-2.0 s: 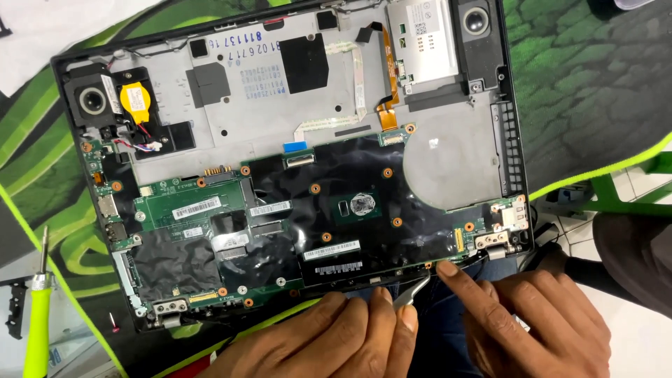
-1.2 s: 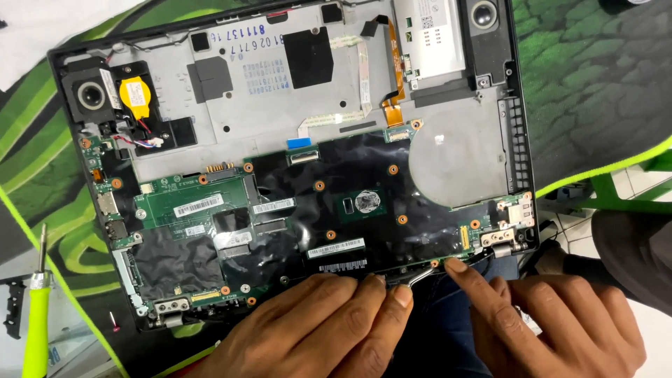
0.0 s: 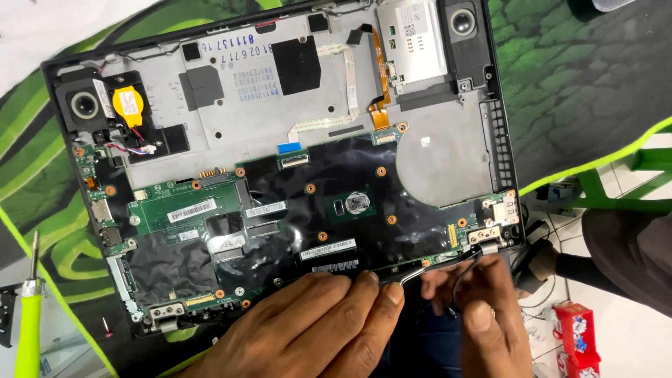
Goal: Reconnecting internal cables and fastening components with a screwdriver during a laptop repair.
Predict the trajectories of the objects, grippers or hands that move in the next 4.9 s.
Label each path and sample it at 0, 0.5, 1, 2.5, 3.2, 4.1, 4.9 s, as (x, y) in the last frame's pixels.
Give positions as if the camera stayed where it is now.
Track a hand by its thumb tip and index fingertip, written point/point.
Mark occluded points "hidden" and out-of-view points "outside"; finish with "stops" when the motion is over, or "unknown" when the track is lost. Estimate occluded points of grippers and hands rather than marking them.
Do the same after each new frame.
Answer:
curved metal tweezers: (403, 279) (399, 283) (395, 283) (390, 281) (396, 282) (396, 284) (180, 230)
left hand: (383, 324)/(397, 296) (386, 321)/(389, 300) (380, 326)/(384, 299) (378, 310)/(385, 291) (379, 297)/(385, 287) (378, 307)/(380, 291) (146, 296)/(142, 257)
right hand: (475, 306)/(450, 266) (437, 260)/(461, 294) (445, 261)/(474, 288) (432, 263)/(462, 284) (425, 277)/(417, 262) (440, 271)/(459, 291) (450, 228)/(448, 272)

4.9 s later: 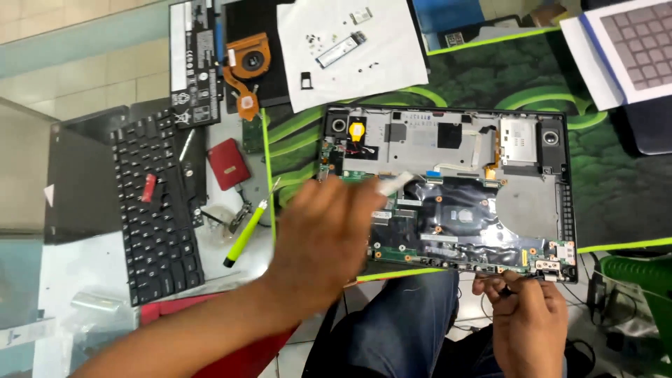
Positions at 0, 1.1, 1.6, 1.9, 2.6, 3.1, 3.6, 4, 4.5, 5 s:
lime green screwdriver: (250, 227) (262, 107) (294, 53) (296, 53) (411, 185) (457, 242) (465, 245) (467, 246) (482, 269) (516, 285)
curved metal tweezers: (391, 186) (253, 169) stops
left hand: (381, 202)/(378, 189) (251, 111)/(258, 102) (289, 53)/(295, 49) (293, 54)/(294, 49) (407, 186)/(414, 175) (471, 255)/(483, 250) (469, 253)/(482, 250) (473, 254)/(484, 252) (471, 277)/(489, 270) (511, 298)/(511, 287)
right hand: (518, 277)/(511, 309) (519, 279)/(506, 278) (518, 281)/(507, 291) (515, 279)/(504, 289) (510, 284)/(499, 290) (513, 277)/(501, 292) (512, 278)/(502, 291) (511, 279)/(501, 293) (510, 277)/(496, 290) (509, 278)/(492, 288)

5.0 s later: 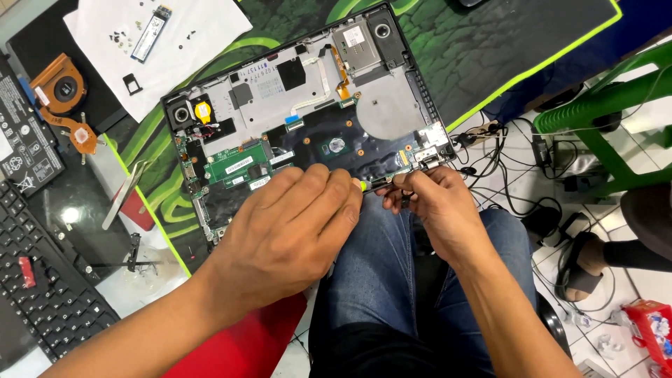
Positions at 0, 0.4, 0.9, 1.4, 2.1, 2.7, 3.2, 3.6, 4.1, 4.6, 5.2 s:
left hand: (349, 201)/(354, 190) (368, 204)/(367, 183) (374, 189)/(362, 200) (373, 188)/(359, 212) (364, 146)/(323, 137) (372, 167)/(349, 154) (350, 177)/(313, 181) (372, 159)/(328, 150) (392, 179)/(384, 195) (361, 216)/(387, 216) (345, 188)/(336, 185)
right hand: (396, 180)/(385, 197) (395, 182)/(388, 201) (395, 184)/(391, 201) (396, 187)/(400, 203) (402, 180)/(437, 201) (426, 176)/(443, 190) (432, 185)/(442, 198) (406, 176)/(412, 196) (421, 184)/(440, 206) (420, 202)/(434, 205) (420, 209)/(426, 194)

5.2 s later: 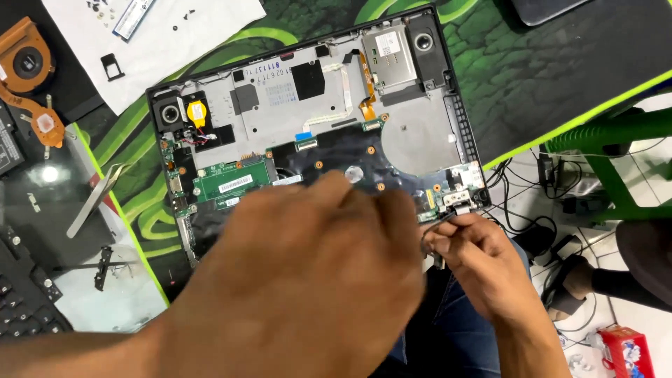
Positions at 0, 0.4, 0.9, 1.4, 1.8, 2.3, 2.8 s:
black ThinkPad laptop with exposed motherboard: (318, 152) (318, 152) (318, 152) (318, 147) (323, 153) (368, 247) outside
lime green screwdriver: hidden (283, 186) (288, 77) (312, 9) outside (427, 27) (537, 367)
left hand: (380, 243)/(370, 238) (305, 205)/(254, 195) (291, 124)/(260, 78) (308, 75)/(292, 37) (320, 54)/outside (450, 109)/(393, 76) outside
right hand: (442, 243)/(451, 227) (440, 258)/(424, 268) (461, 261)/(471, 257) (429, 228)/(418, 245) (419, 226)/(427, 270) (482, 332)/(508, 366) outside

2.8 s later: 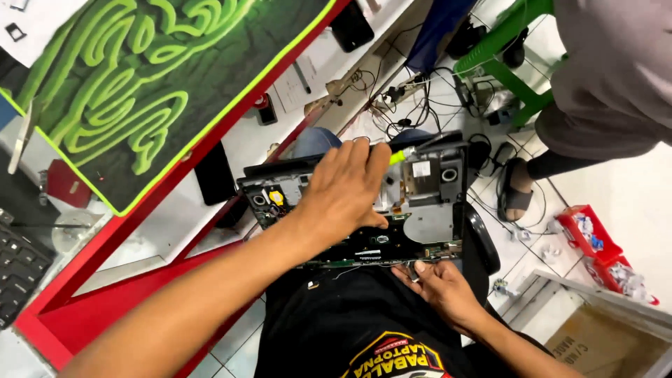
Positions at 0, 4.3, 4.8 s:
black ThinkPad laptop with exposed motherboard: (362, 215) (378, 250) (379, 249)
lime green screwdriver: (395, 159) (423, 228) (425, 226)
left hand: (383, 225)/(380, 164) (393, 237)/(412, 235) (394, 236)/(411, 236)

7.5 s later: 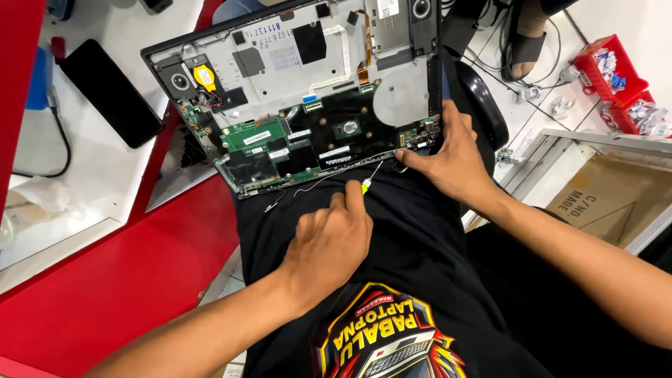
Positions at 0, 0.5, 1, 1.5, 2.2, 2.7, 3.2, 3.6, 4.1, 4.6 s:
black ThinkPad laptop with exposed motherboard: (310, 100) (310, 101) (309, 100) (310, 102) (309, 103) (310, 101) (311, 100) (323, 125) (340, 174) (347, 191)
lime green screwdriver: (362, 190) (372, 193) (382, 183) (387, 182) (390, 184) (385, 183) (376, 147) (365, 101) hidden hidden
left hand: (357, 209)/(351, 193) (370, 210)/(370, 186) (377, 206)/(377, 181) (386, 201)/(386, 179) (393, 190)/(389, 182) (397, 192)/(387, 174) (350, 46)/outside (346, 100)/(338, 108) (387, 271)/(374, 258) (374, 276)/(385, 257)
right hand: (399, 161)/(427, 118) (399, 162)/(425, 118) (399, 161)/(426, 120) (398, 159)/(422, 117) (396, 157)/(423, 120) (397, 154)/(419, 114) (412, 153)/(406, 123) (475, 188)/(453, 170) (493, 182)/(402, 174) (494, 188)/(409, 170)

